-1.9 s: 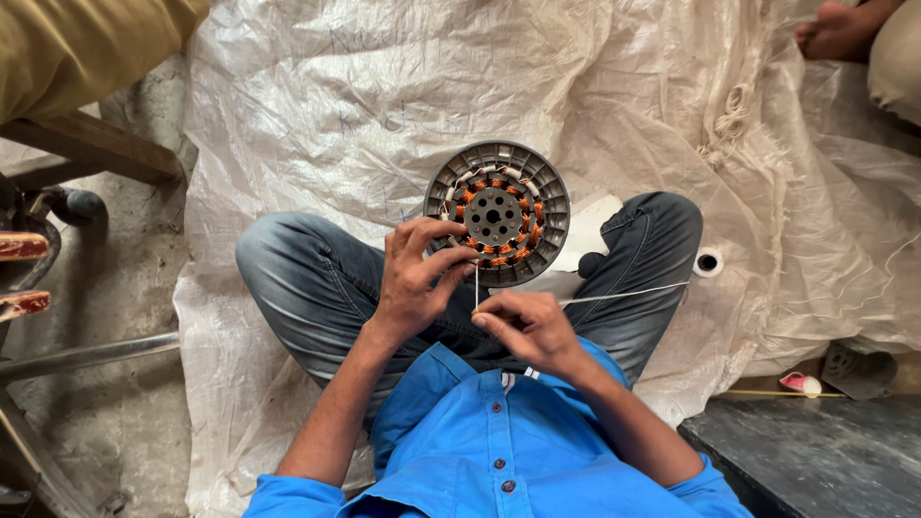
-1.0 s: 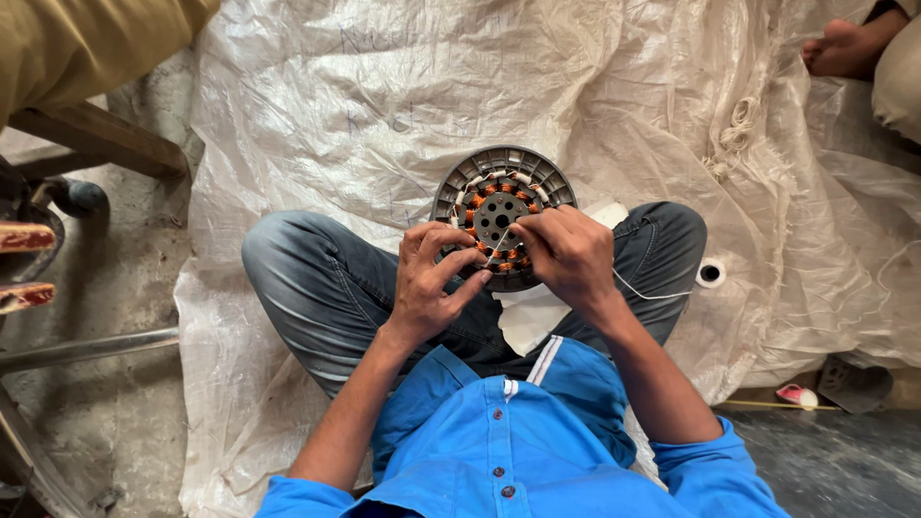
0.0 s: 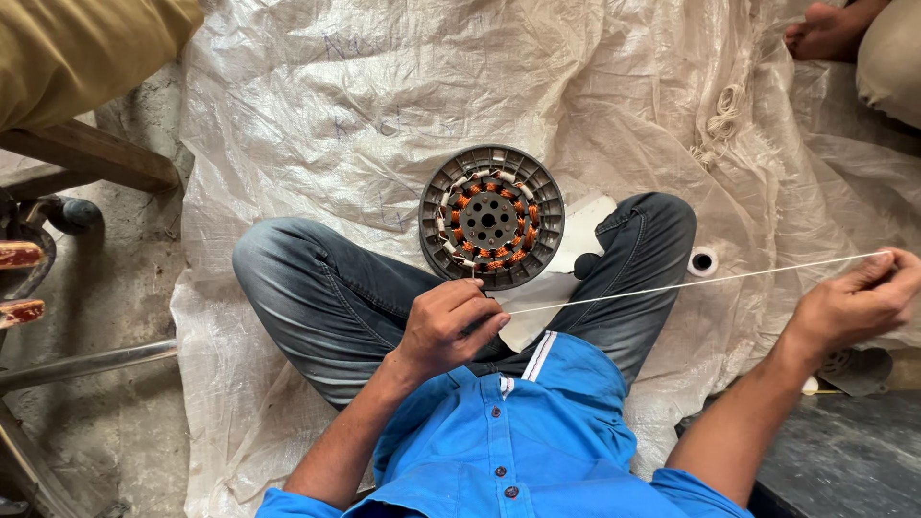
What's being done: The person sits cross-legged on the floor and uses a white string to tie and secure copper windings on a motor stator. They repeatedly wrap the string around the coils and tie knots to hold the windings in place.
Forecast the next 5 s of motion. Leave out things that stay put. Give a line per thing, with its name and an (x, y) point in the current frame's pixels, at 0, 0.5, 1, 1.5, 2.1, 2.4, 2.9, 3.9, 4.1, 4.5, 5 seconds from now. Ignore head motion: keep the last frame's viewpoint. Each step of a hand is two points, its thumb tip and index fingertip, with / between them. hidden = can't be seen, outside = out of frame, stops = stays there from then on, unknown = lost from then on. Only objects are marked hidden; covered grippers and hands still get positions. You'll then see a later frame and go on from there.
white string: (676, 285) (586, 298) (602, 317) (585, 368) (494, 357) (495, 357) (470, 362) (467, 363) (467, 363) (473, 359) (474, 359)
left hand: (505, 319)/(493, 310) (525, 342)/(511, 298) (510, 390)/(515, 380) (511, 400)/(511, 354) (497, 330)/(502, 313) (475, 320)/(474, 315) (463, 316)/(458, 326) (465, 286)/(457, 280) (465, 286)/(455, 276) (474, 281)/(457, 268) (472, 282)/(463, 279)
right hand: (874, 260)/(867, 262) (548, 407)/(539, 313) (707, 258)/(709, 241) (774, 252)/(798, 226) (512, 308)/(517, 298) (516, 307)/(523, 297) (516, 332)/(516, 317) (500, 255)/(503, 249) (498, 244)/(497, 238) (487, 235)/(489, 229) (487, 244)/(490, 230)

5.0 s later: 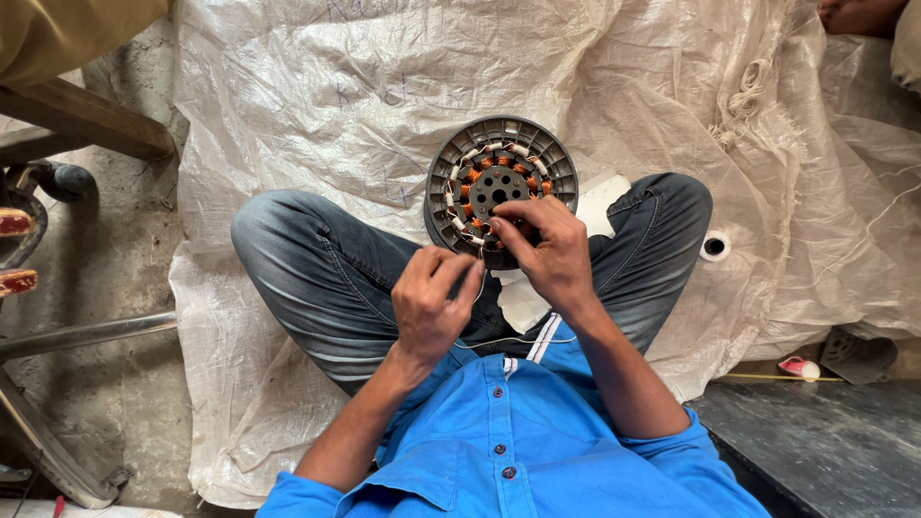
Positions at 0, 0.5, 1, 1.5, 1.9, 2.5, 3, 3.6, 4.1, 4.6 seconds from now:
white string: (479, 342) (477, 301) (468, 346) (470, 344) (476, 326) (498, 301) (400, 305) (491, 313) (669, 283) (583, 254)
left hand: (479, 264)/(471, 260) (443, 334)/(445, 331) (462, 329)/(458, 329) (463, 310)/(457, 311) (462, 327)/(455, 324) (431, 321)/(424, 318) (472, 345)/(465, 345) (487, 425)/(478, 415) (499, 320)/(507, 305) (482, 270)/(471, 243)
right hand: (496, 225)/(500, 210) (507, 279)/(519, 246) (507, 231)/(497, 210) (516, 223)/(510, 205) (510, 250)/(511, 224) (508, 393)/(500, 382) (294, 450)/(280, 404) (507, 303)/(495, 292) outside/(893, 407) (600, 266)/(640, 246)

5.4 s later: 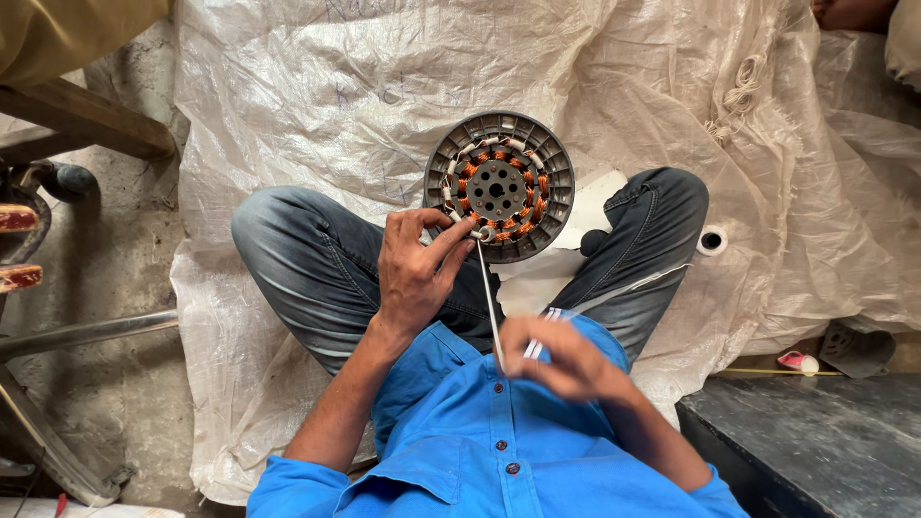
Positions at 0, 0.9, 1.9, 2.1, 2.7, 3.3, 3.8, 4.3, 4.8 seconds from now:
white string: (492, 314) (580, 290) (572, 293) (570, 296) (584, 295) (567, 282) (521, 258) (636, 267) (601, 293)
left hand: (472, 245)/(471, 217) (495, 311)/(499, 287) (479, 239)/(477, 230) (477, 241)/(477, 229) (474, 241)/(472, 231) (473, 243)/(474, 233) (474, 240)/(468, 233) (482, 239)/(477, 228) (530, 344)/(527, 332)
right hand: (504, 363)/(510, 359) (488, 275)/(484, 262) (496, 287)/(486, 304) (485, 295)/(485, 306) (501, 286)/(496, 294) (514, 177)/(500, 203) (531, 203)/(513, 214) (769, 316)/(732, 301) (661, 270)/(656, 258)

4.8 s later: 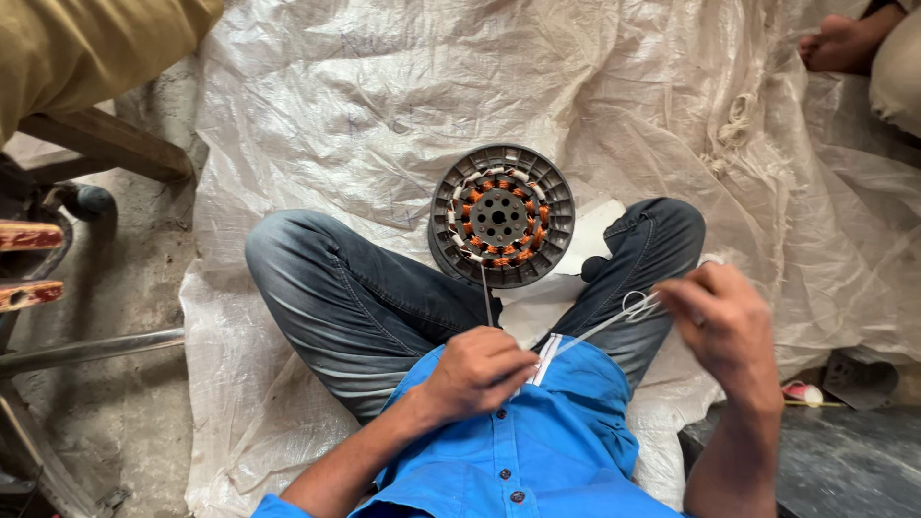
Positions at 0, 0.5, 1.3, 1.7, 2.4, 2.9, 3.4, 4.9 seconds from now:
white string: (604, 324) (614, 290) (520, 319) (589, 295) (519, 315) (451, 305) (458, 288) (476, 275)
left hand: (534, 373)/(532, 361) (523, 343)/(523, 297) (513, 369)/(504, 332) (426, 342)/(438, 339) (527, 339)/(526, 331) (515, 377)/(520, 346) (514, 339)/(516, 328) (483, 313)/(484, 319)
right hand: (663, 303)/(658, 291) (583, 346)/(592, 306) (496, 420)/(485, 333) (802, 287)/(773, 246) (527, 363)/(532, 287) (617, 287)/(616, 269) (522, 330)/(521, 309) (535, 328)/(545, 320)

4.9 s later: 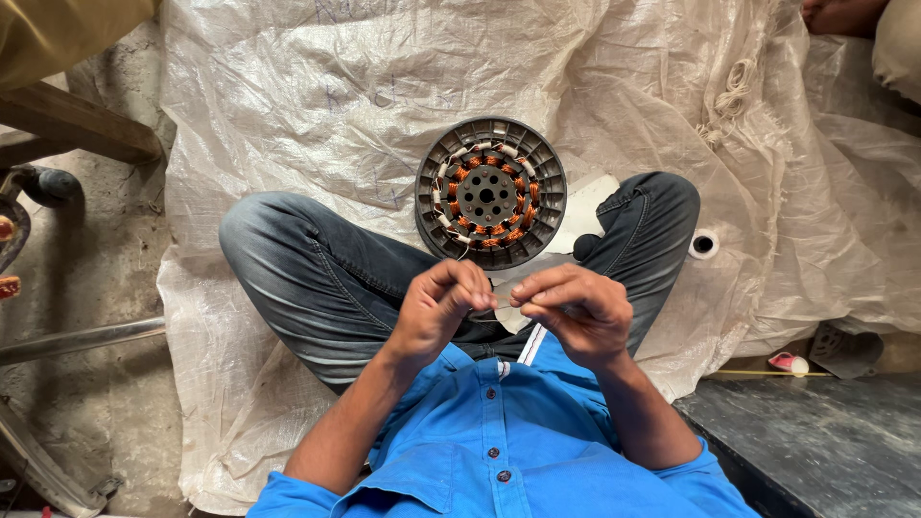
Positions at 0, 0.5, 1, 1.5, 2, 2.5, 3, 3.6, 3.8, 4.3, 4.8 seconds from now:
white string: (463, 255) (460, 259) (475, 304) (477, 300) (469, 306) (469, 307) (480, 301) (486, 301) (487, 298) (482, 276) (435, 304)
left hand: (471, 293)/(472, 300) (453, 302)/(466, 307) (484, 277)/(487, 275) (474, 260)/(478, 261) (452, 265)/(443, 248) (463, 271)/(461, 262) (479, 278)/(472, 263) (493, 259)/(491, 238) (492, 254)/(499, 241) (494, 296)/(497, 272) (502, 357)/(504, 351)
right hand: (524, 308)/(535, 299) (539, 283)/(550, 279) (518, 284)/(533, 278) (521, 285)/(537, 281) (525, 232)/(541, 235) (523, 227)/(538, 233) (512, 202)/(521, 203) (501, 192)/(513, 189) (500, 191)/(512, 190) (464, 326)/(469, 303) (524, 303)/(505, 286)

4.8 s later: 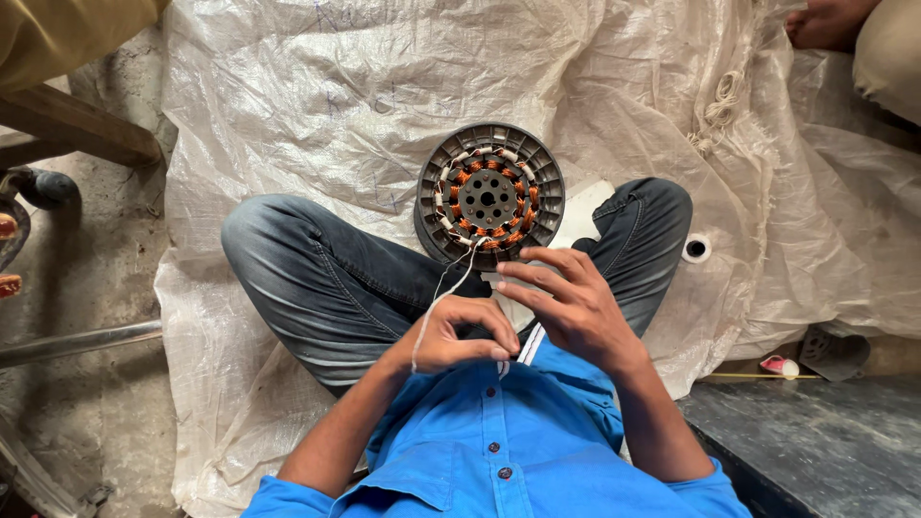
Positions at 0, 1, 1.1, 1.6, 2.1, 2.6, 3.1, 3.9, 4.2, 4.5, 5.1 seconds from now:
white string: (435, 305) (576, 265) (555, 259) (582, 260) (587, 276) (579, 270) (581, 270) (589, 277) (593, 286) (538, 257) (608, 287)
left hand: (501, 357)/(503, 351) (473, 298)/(484, 297) (475, 293)/(485, 294) (460, 275)/(455, 263) (479, 274)/(484, 258) (446, 230)/(442, 214) (464, 247)/(466, 233) (475, 262)/(484, 246) (467, 264)/(485, 246) (473, 262)/(485, 241) (480, 265)/(486, 247)
right hand: (523, 303)/(503, 286) (687, 245)/(699, 236) (562, 267)/(580, 251) (648, 269)/(654, 270) (498, 288)/(504, 266) (490, 265)/(497, 259) (494, 264)/(500, 259) (503, 212)/(511, 206) (509, 220)/(516, 208) (513, 255)/(540, 216) (511, 292)/(526, 280)

